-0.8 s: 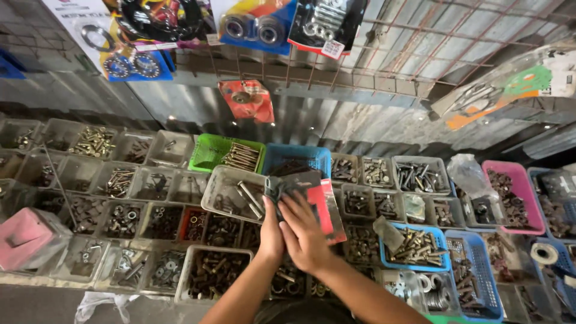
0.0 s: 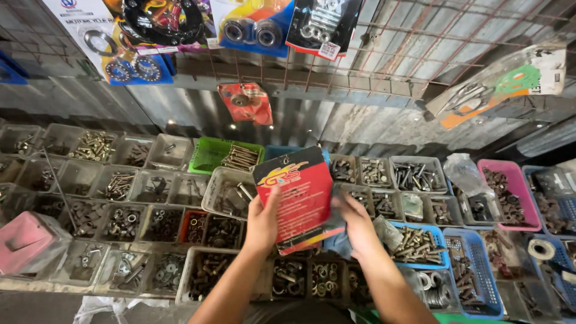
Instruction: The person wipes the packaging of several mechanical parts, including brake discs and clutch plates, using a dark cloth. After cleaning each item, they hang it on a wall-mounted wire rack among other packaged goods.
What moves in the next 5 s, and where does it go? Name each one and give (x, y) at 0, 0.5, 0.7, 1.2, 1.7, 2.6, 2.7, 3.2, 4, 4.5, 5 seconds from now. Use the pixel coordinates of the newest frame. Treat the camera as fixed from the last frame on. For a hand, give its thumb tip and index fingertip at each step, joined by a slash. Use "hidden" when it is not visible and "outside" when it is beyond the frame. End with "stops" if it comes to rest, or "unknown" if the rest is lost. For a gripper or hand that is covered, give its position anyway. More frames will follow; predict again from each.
red and black clutch plate package: (295, 200) (286, 197) (294, 202) (295, 191) (293, 193) (288, 188) (289, 187) (292, 187) (300, 187) (309, 190) (294, 180)
dark blue-grey cloth: (338, 225) (306, 216) (315, 209) (310, 205) (324, 216) (356, 267) (348, 255) (361, 239) (313, 279) (354, 253) (301, 209)
left hand: (277, 187)/(285, 194) (271, 196)/(301, 184) (279, 200)/(313, 190) (271, 195)/(306, 186) (271, 191)/(287, 180) (268, 188)/(285, 177) (270, 189)/(287, 177) (277, 199)/(286, 202) (295, 208)/(308, 184) (306, 204)/(320, 177) (273, 198)/(277, 190)
right hand: (338, 206)/(336, 194) (311, 236)/(311, 212) (315, 206)/(316, 178) (306, 214)/(300, 195) (320, 226)/(311, 213) (328, 237)/(304, 213) (338, 221)/(319, 190) (320, 230)/(310, 203) (309, 245)/(290, 208) (340, 214)/(321, 197) (291, 236)/(293, 211)

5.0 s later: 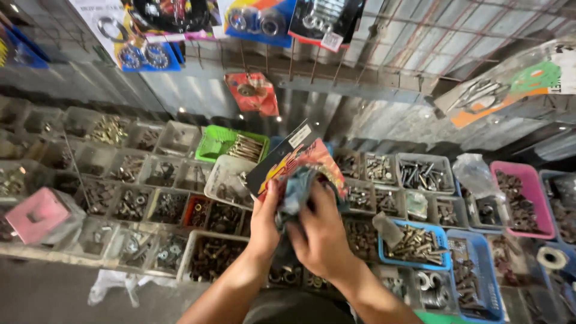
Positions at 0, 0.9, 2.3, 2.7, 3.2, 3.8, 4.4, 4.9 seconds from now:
red and black clutch plate package: (292, 171) (310, 186) (274, 201) (268, 175) (247, 194) (260, 177) (292, 204) (291, 199)
dark blue-grey cloth: (295, 200) (326, 197) (363, 181) (233, 177) (322, 173) (256, 201) (295, 214) (304, 208)
left hand: (271, 188)/(276, 180) (298, 186)/(308, 213) (237, 183)/(250, 196) (233, 201)/(243, 195) (212, 182)/(234, 188) (233, 195)/(244, 208) (281, 218)/(292, 226) (279, 212)/(293, 225)
right hand: (284, 225)/(288, 201) (319, 204)/(321, 207) (406, 199)/(436, 182) (215, 215)/(221, 193) (321, 190)/(343, 170) (257, 237)/(248, 214) (300, 220)/(299, 206) (305, 214)/(308, 188)

